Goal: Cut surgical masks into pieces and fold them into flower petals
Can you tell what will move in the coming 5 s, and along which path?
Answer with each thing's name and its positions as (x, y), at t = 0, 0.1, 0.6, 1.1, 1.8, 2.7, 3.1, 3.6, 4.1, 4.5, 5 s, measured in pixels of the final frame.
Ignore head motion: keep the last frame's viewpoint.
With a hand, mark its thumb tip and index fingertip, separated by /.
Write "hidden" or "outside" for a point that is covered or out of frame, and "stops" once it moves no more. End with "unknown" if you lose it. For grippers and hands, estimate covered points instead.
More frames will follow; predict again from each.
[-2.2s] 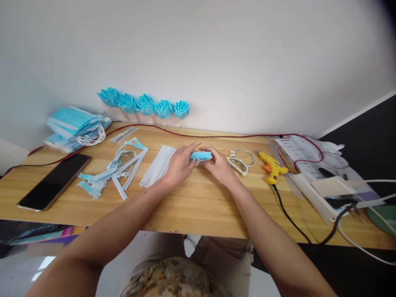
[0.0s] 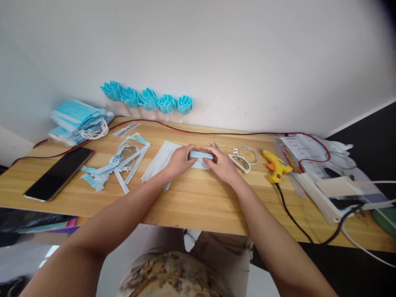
small stack of cut blue mask pieces: (201, 158) (202, 157) (205, 157) (206, 153) (205, 151) (216, 162) (209, 153) (201, 147) (208, 158) (204, 165) (200, 146)
left hand: (194, 159)/(200, 150) (196, 158)/(200, 148) (202, 155)/(196, 138) (200, 156)/(200, 137) (201, 146)/(197, 135) (183, 133)/(194, 141) (195, 140)/(199, 136) (201, 146)/(201, 149) (184, 134)/(195, 136) (188, 135)/(196, 139) (198, 144)/(202, 144)
right hand: (206, 158)/(200, 149) (206, 157)/(202, 147) (208, 153)/(207, 143) (207, 154)/(207, 149) (206, 150)/(207, 153) (213, 154)/(210, 155) (204, 149)/(201, 139) (203, 145)/(202, 140) (209, 154)/(209, 157) (206, 157)/(204, 158) (200, 142)/(201, 132)

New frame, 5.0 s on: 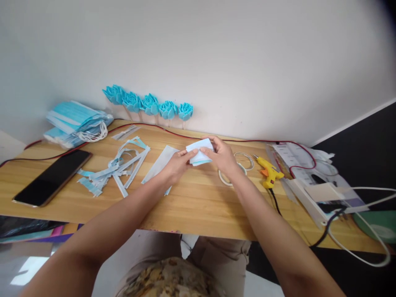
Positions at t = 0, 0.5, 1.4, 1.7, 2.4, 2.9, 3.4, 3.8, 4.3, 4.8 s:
left hand: (199, 150)/(202, 150) (197, 149)/(199, 150) (198, 150)/(200, 149) (197, 150)/(199, 149) (198, 150)/(200, 149) (200, 151)/(201, 151) (199, 151)/(200, 153) (200, 151)/(200, 153) (199, 151)/(199, 151) (197, 152)/(195, 144)
right hand: (201, 149)/(201, 138) (209, 147)/(209, 147) (209, 148)/(209, 148) (209, 148)/(209, 149) (209, 148)/(209, 146) (208, 150)/(207, 146) (208, 151)/(205, 154) (210, 149)/(207, 151) (212, 146)/(212, 135) (206, 154)/(203, 146)

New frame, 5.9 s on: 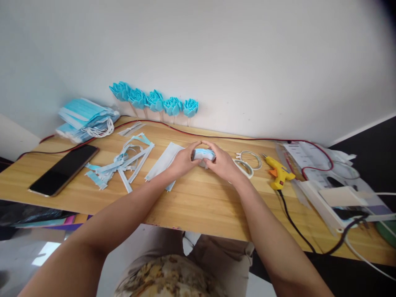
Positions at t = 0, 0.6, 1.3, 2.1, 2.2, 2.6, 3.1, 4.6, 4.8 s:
small stack of cut blue mask pieces: (204, 156) (204, 156) (204, 151) (203, 156) (204, 152) (199, 154) (204, 145) (205, 168) (204, 168)
left hand: (199, 160)/(200, 142) (200, 160)/(201, 141) (202, 151)/(204, 150) (199, 146)/(203, 146) (204, 150)/(201, 152) (202, 150)/(196, 154) (203, 145)/(210, 149) (198, 145)/(194, 140) (191, 140)/(191, 137)
right hand: (207, 160)/(201, 141) (206, 159)/(201, 141) (209, 152)/(208, 149) (205, 155)/(209, 160) (204, 153)/(209, 159) (203, 153)/(201, 155) (210, 146)/(207, 144) (210, 167)/(215, 169) (209, 167)/(212, 170)

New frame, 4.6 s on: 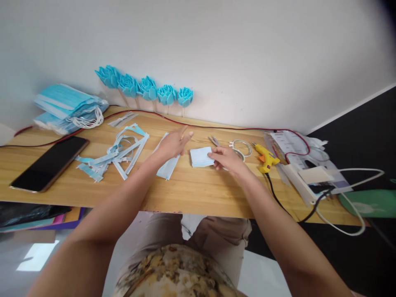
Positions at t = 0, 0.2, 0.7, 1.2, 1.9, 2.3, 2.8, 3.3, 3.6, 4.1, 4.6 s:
trimmed pale pleated mask sheet: (168, 163) (168, 163) (168, 163) (168, 163) (168, 155) (187, 139) (191, 135) (193, 141) (199, 141) (200, 141) (197, 138)
left hand: (195, 133)/(190, 130) (188, 129)/(187, 126) (181, 126)/(183, 122) (197, 144)/(201, 138) (174, 116)/(168, 105) (192, 127)/(188, 129) (188, 120)/(186, 127) (188, 121)/(185, 132) (188, 121)/(183, 136) (190, 119)/(190, 130) (182, 116)/(189, 124)
right hand: (206, 155)/(211, 157) (205, 156)/(208, 159) (205, 156)/(199, 154) (203, 160)/(198, 155) (179, 138)/(182, 139) (207, 112)/(204, 110) (200, 128)/(198, 134) (205, 130)/(202, 139) (214, 126)/(211, 141) (220, 123)/(211, 134) (209, 129)/(206, 140)

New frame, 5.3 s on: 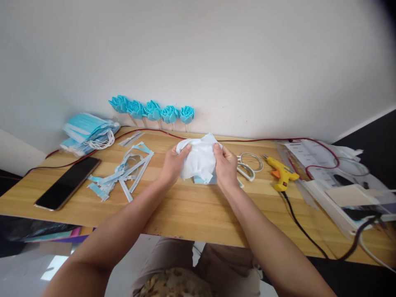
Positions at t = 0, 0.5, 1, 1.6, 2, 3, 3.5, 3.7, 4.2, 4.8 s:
trimmed pale pleated mask sheet: (199, 158) (200, 154) (196, 141) (202, 140) (201, 140) (198, 146) (202, 153) (202, 153) (199, 152) (196, 152)
left hand: (193, 144)/(193, 144) (192, 144)/(192, 145) (184, 138)/(189, 135) (195, 147)/(189, 137) (194, 146)/(188, 134) (193, 145)/(194, 146) (200, 150)/(198, 158) (199, 151)/(199, 157) (195, 146)/(200, 152) (195, 148)/(195, 151)
right hand: (215, 144)/(216, 157) (219, 141)/(216, 153) (202, 149)/(203, 155) (211, 143)/(210, 152) (213, 143)/(213, 152) (213, 144)/(211, 152) (203, 149)/(202, 150) (205, 149)/(203, 151) stops

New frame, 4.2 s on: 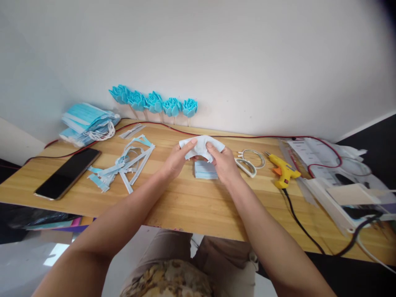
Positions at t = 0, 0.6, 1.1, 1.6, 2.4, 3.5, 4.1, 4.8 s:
trimmed pale pleated mask sheet: (202, 146) (199, 146) (199, 142) (207, 142) (202, 146) (206, 155) (198, 159) (199, 154)
left hand: (198, 139)/(202, 147) (197, 141)/(198, 144) (204, 146)/(202, 145) (203, 142)/(208, 140) (189, 133)/(192, 135) (201, 145)/(202, 147) (192, 137)/(192, 142) (203, 146)/(197, 145)
right hand: (207, 143)/(205, 147) (210, 141)/(204, 147) (206, 144)/(205, 144) (216, 139)/(214, 138) (216, 139)/(212, 145) (207, 146)/(206, 149) (205, 145)/(207, 154) (209, 143)/(212, 155)

